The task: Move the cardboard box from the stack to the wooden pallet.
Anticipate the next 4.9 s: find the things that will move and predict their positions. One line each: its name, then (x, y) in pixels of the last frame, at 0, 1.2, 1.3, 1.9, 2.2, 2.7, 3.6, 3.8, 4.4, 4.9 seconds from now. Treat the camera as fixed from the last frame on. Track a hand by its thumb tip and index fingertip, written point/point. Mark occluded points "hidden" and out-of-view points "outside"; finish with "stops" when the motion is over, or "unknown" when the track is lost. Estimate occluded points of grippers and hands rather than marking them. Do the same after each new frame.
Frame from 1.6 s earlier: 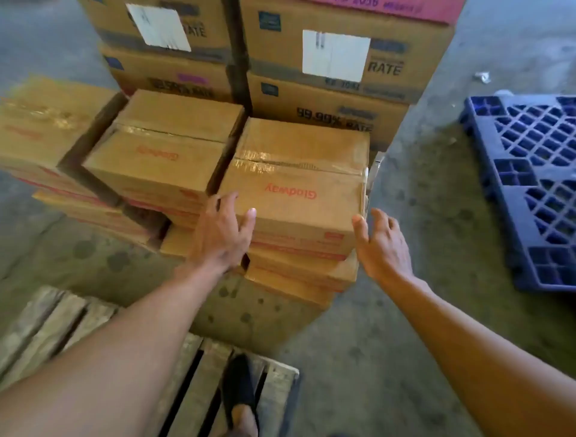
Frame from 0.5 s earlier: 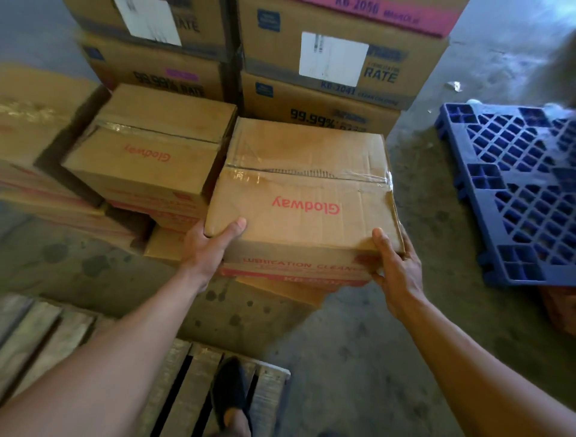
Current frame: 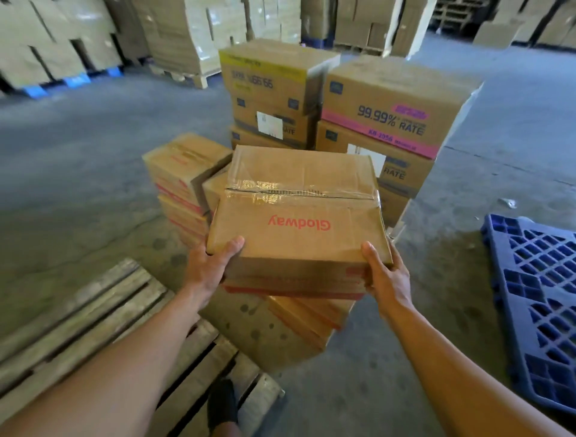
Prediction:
Glodway cardboard box: (301, 212) hidden hidden outside outside outside outside outside outside outside

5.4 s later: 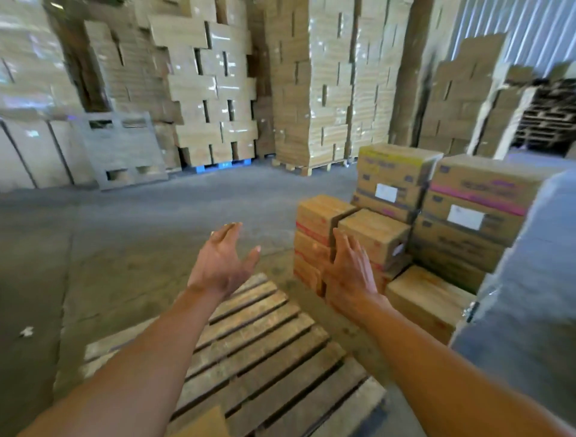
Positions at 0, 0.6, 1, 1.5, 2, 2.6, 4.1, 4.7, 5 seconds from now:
Glodway cardboard box with wrinkled tape: (430, 302) (430, 302) (430, 302) (430, 302) (425, 305) (425, 310) (309, 396) (292, 401) (283, 406)
left hand: (256, 249)/(237, 229) (431, 228)/(409, 217) (428, 251)/(415, 245) (410, 277)/(399, 272) (406, 289)/(392, 285) (406, 296)/(390, 298) (319, 434)/outside outside outside
right hand: (318, 246)/(334, 232) (477, 242)/(495, 236) (461, 263)/(478, 262) (445, 298)/(462, 304) (443, 310)/(461, 325) (449, 316)/(468, 325) (360, 388)/(358, 370) (331, 400)/(335, 381) (322, 401)/(327, 383)

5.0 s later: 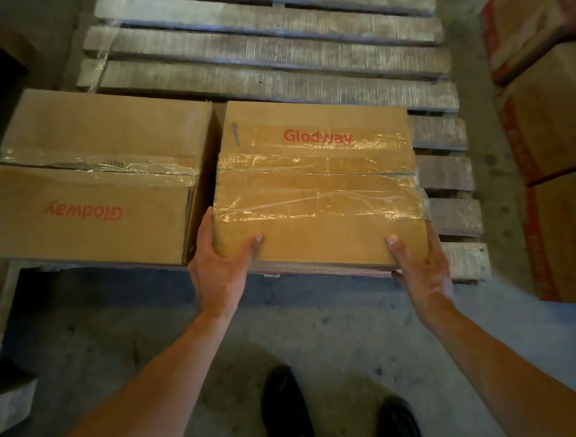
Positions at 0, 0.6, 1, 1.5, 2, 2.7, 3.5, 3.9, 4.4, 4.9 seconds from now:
Glodway cardboard box with wrinkled tape: (320, 185) (312, 185) (306, 182) (301, 183) (246, 180) stops
Glodway cardboard box with creased edge: (553, 239) (553, 239) (553, 239) (553, 239) (553, 239) (553, 239) (553, 239) outside outside outside
left hand: (259, 235)/(218, 206) (260, 243)/(213, 222) (261, 245)/(199, 221) (259, 246)/(201, 224) (439, 163)/(389, 110) outside outside outside outside outside
right hand: (390, 231)/(423, 208) (384, 248)/(416, 230) (376, 246)/(405, 228) (374, 244)/(404, 227) (557, 189)/outside outside outside outside outside outside

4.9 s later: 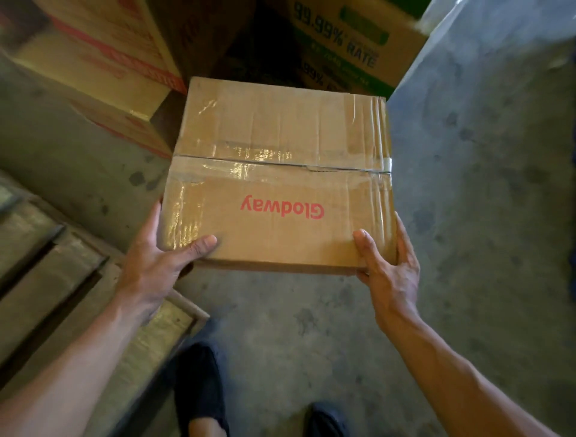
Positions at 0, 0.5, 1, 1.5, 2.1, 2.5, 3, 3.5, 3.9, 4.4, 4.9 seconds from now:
Glodway cardboard box with creased edge: (281, 173) (196, 215) (46, 346) (96, 312) (67, 302) (41, 295) (46, 299) (50, 302) (57, 297) (57, 294) (84, 305)
left hand: (212, 241)/(178, 198) outside outside outside outside outside outside outside outside outside outside
right hand: (356, 227)/(395, 205) (301, 360)/(336, 280) outside outside/(88, 426) (56, 376)/(83, 304) (16, 371)/(35, 314) (11, 392)/(33, 331) (20, 399)/(26, 353) (41, 379)/(34, 350) (77, 342)/(100, 291) (18, 379)/(40, 292)

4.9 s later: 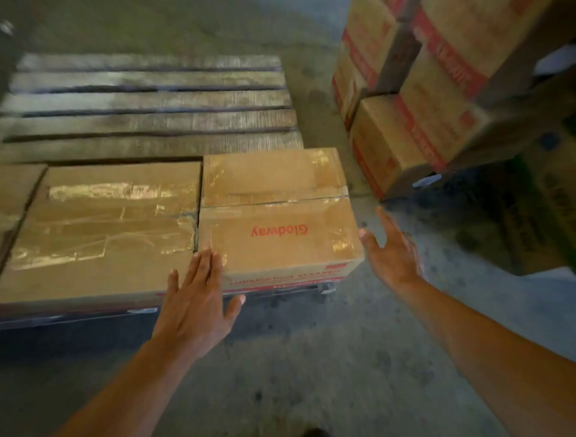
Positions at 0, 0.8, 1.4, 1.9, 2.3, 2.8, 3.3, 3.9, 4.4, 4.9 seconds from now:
Glodway cardboard box with dented corner: (495, 41) (495, 41) (495, 41) (495, 41) (498, 45) (500, 47) (527, 12) outside outside outside

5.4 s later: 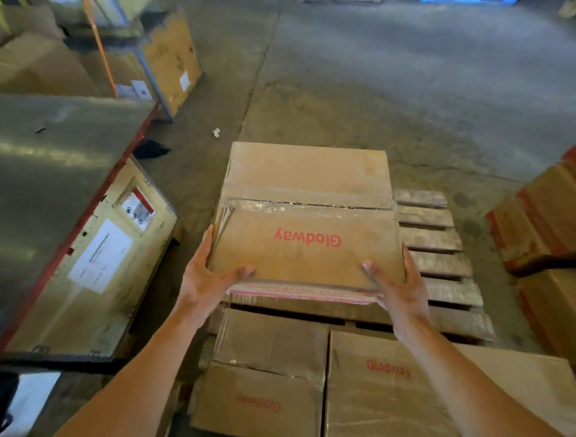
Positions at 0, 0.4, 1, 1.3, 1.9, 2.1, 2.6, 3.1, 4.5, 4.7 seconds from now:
Glodway cardboard box with dented corner: (308, 219) (280, 231) (291, 269) (283, 270) (281, 276) (281, 277) (294, 282) (294, 282) hidden hidden
left hand: (253, 269)/(212, 226) (242, 265)/(222, 236) (259, 298)/(243, 272) (253, 302)/(236, 277) (250, 311)/(229, 285) (251, 310)/(228, 283) (278, 275)/(261, 245) outside/(553, 194) outside outside
right hand: (361, 263)/(391, 238) (310, 261)/(335, 247) (318, 298)/(338, 288) (310, 299)/(330, 288) (305, 309)/(329, 301) (305, 309)/(329, 299) (355, 263)/(381, 242) outside outside outside

